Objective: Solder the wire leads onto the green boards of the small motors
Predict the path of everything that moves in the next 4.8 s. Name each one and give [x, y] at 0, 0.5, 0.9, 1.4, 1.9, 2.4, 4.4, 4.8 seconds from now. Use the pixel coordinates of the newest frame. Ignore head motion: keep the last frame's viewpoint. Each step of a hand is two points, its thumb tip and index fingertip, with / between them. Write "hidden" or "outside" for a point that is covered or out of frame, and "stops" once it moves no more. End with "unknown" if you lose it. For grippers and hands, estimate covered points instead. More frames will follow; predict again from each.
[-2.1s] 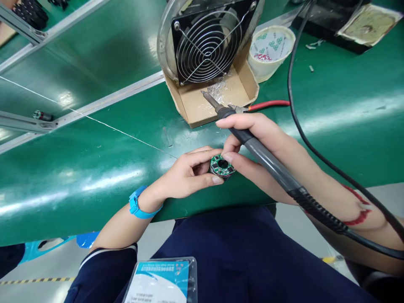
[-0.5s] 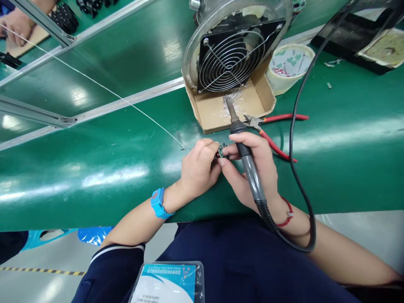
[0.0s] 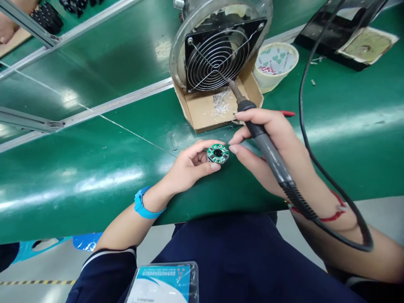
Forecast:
soldering iron: [265, 145] [267, 145] [261, 149] [261, 152] [262, 144] [227, 154] [279, 168] [290, 151]
solder wire: [92, 110] [92, 110] [92, 110] [92, 110] [92, 110] [104, 111] [113, 106] [99, 91]
small motor with green board: [218, 155] [223, 162] [223, 163] [224, 163] [219, 159] [213, 150] stops
left hand: [224, 167]/[223, 146] [227, 176]/[228, 153] [228, 178]/[228, 155] [227, 179]/[230, 155] [226, 174]/[223, 154] [198, 152]/[196, 140] [210, 158]/[220, 144] [214, 161]/[218, 137]
right hand: [234, 149]/[234, 119] [229, 150]/[225, 122] [228, 153]/[222, 128] [227, 152]/[221, 134] [224, 154]/[230, 120] [220, 154]/[208, 138] [252, 169]/[253, 160] unknown

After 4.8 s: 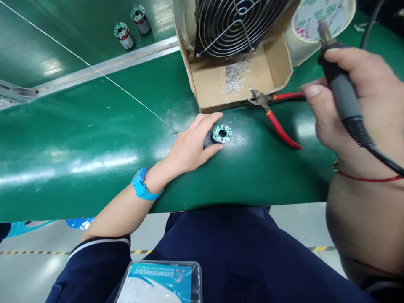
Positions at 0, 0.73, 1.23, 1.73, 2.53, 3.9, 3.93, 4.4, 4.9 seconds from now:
soldering iron: [324, 139] [355, 103] [356, 128] [307, 153] [284, 150] [339, 91] [340, 90] [306, 115] [312, 128]
red-handled wire cutters: [273, 105] [273, 105] [273, 105] [273, 105] [273, 105] [273, 105] [273, 105] [270, 120] [283, 133]
solder wire: [95, 68] [95, 68] [95, 68] [95, 68] [150, 88] [121, 92] stops
small motor with green board: [123, 35] [110, 34] [146, 71] [162, 103] stops
small motor with green board: [140, 19] [118, 31] [154, 65] [176, 94] stops
left hand: [218, 148]/[227, 119] [126, 47]/[108, 23] [159, 75]/[152, 60] [203, 138]/[207, 115] [220, 144]/[234, 127] [218, 145]/[229, 125] [218, 145]/[229, 126] [223, 148]/[230, 127] [227, 154]/[227, 135]

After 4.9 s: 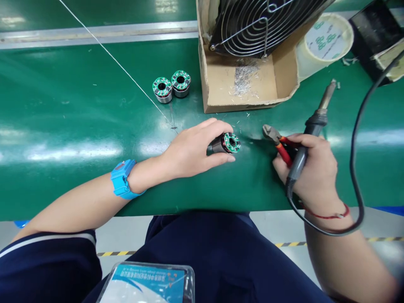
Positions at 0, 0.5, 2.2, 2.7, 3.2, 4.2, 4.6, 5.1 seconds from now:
soldering iron: [307, 141] [288, 157] hidden [326, 173] [399, 132] [336, 113] [397, 129] [363, 149]
red-handled wire cutters: [281, 143] [263, 159] [281, 111] stops
small motor with green board: [229, 143] [232, 146] [231, 130] [230, 132] [232, 112] outside stops
small motor with green board: [162, 89] [162, 89] [162, 89] [162, 89] [162, 89] [162, 89] [158, 95] [250, 163]
left hand: [229, 157]/[231, 137] [228, 160]/[229, 138] [223, 144]/[226, 124] [221, 144]/[225, 125] [220, 133]/[225, 106] [138, 63]/[139, 57] [165, 106]/[162, 87] [255, 186]/[257, 150]
right hand: [274, 158]/[284, 139] [265, 169]/[263, 151] unknown

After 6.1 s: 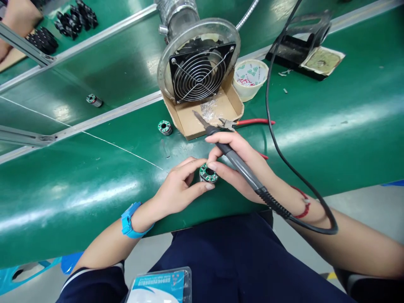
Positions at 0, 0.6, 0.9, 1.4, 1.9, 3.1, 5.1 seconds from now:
soldering iron: [237, 162] [208, 165] [230, 160] [260, 168] [257, 165] [268, 127] [268, 123]
solder wire: [85, 133] [89, 127] [96, 122] [102, 122] [108, 126] [92, 116] [92, 116]
small motor with green board: [209, 173] [199, 164] [203, 156] [204, 156] [204, 156] [202, 158] [77, 109]
left hand: [217, 185]/[216, 163] [194, 173]/[185, 139] [191, 163]/[194, 162] [188, 162]/[191, 166] [193, 161]/[197, 163] [205, 165]/[207, 150] [121, 91]/[111, 87]
right hand: [210, 166]/[207, 142] [198, 165]/[188, 152] [211, 157]/[205, 141] [245, 168]/[239, 157] [241, 166]/[237, 155] [242, 150]/[255, 113] [251, 118]/[253, 92]

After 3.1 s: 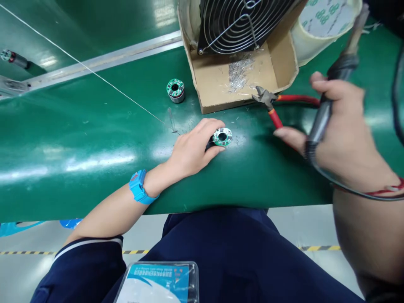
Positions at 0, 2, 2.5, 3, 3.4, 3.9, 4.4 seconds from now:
soldering iron: [327, 105] [325, 99] [337, 117] [362, 154] [308, 141] [301, 154] [300, 150]
small motor with green board: [221, 137] [25, 18] stops
small motor with green board: hidden hidden [142, 77] [196, 142] [236, 161] [239, 169] [223, 147]
left hand: [218, 147]/[224, 129] [112, 23]/[97, 14] [150, 77]/[144, 71] [206, 156]/[205, 133] [257, 189]/[242, 152] [260, 199]/[246, 156] [232, 155]/[219, 140]
right hand: [274, 134]/[308, 83] [301, 90]/[320, 45] unknown

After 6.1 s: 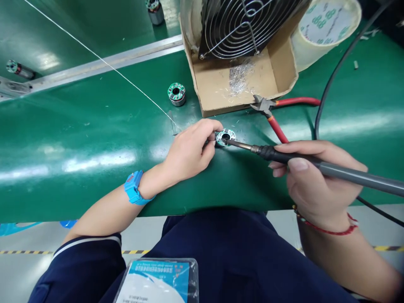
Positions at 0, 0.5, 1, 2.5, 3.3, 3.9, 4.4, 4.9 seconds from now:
soldering iron: [312, 165] [337, 130] [361, 93] [293, 145] [324, 103] [331, 92] [358, 123] [320, 153]
red-handled wire cutters: [273, 109] [273, 109] [273, 109] [260, 153] [279, 102] stops
solder wire: [104, 61] [95, 74] [91, 66] stops
small motor with green board: [225, 138] [223, 138] [224, 138] [226, 149] outside [90, 8] stops
small motor with green board: [154, 10] [154, 10] [154, 10] [154, 10] [154, 10] outside [176, 126] [245, 168]
left hand: [208, 141]/[220, 135] [214, 145]/[226, 130] [219, 149]/[226, 125] [225, 154]/[222, 135] [148, 34]/[141, 27] [86, 49]/[78, 46] [185, 140]/[185, 123] [247, 185]/[246, 152]

